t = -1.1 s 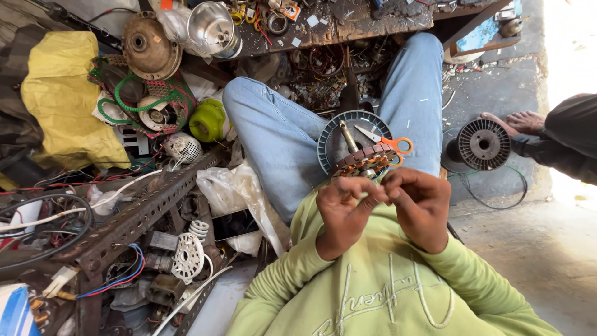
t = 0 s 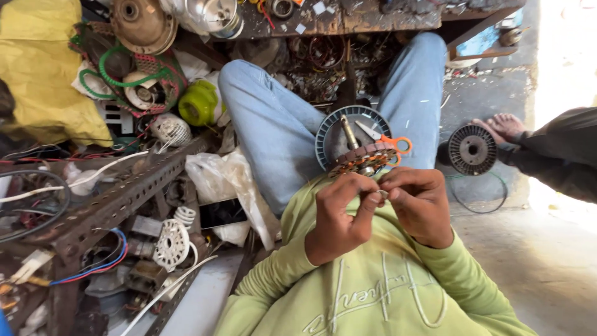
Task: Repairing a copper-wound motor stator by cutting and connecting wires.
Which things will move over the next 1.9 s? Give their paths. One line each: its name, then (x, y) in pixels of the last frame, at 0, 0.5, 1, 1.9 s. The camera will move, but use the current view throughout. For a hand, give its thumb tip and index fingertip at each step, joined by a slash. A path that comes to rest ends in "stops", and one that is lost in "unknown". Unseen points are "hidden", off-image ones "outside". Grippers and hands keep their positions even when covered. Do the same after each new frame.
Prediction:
copper-wound motor stator with shaft: (364, 158) (364, 158) (364, 158) (361, 146)
small white insulation piece: (382, 193) (395, 200) (386, 194) hidden
left hand: (379, 191)/(375, 193) (389, 198)/(385, 196) (384, 194)/(379, 191) (368, 157)/(359, 144)
right hand: (392, 196)/(388, 189) (404, 202)/(399, 194) (390, 196)/(390, 187) (389, 151)/(382, 147)

